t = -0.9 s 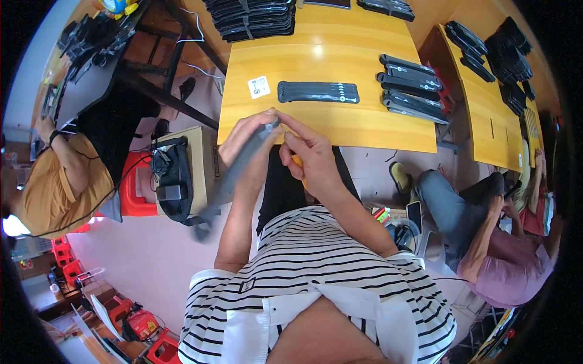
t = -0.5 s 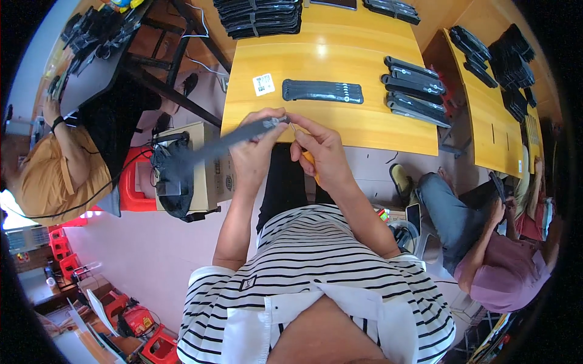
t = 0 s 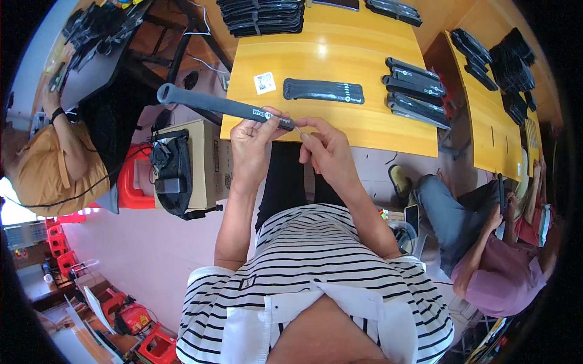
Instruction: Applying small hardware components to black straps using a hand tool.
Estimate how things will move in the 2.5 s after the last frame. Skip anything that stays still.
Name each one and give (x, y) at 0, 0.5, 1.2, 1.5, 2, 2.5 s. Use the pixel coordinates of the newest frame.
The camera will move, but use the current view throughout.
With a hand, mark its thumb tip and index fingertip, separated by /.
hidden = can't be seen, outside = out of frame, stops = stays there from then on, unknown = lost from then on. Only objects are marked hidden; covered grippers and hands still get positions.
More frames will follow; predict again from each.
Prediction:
black strap with white logo: (226, 106) (238, 106) (257, 101) (254, 108) (276, 100) (303, 108)
small yellow-handled snips: (304, 139) (291, 140) (297, 141) (301, 142) (307, 144) (333, 142)
left hand: (276, 118)/(279, 112) (264, 118)/(275, 118) (291, 132)/(290, 139) (293, 137)/(287, 151) (293, 137)/(287, 150) (306, 135)/(304, 152)
right hand: (305, 137)/(297, 122) (298, 142)/(283, 124) (302, 140)/(287, 126) (307, 142)/(290, 129) (315, 145)/(299, 134) (313, 139)/(314, 131)

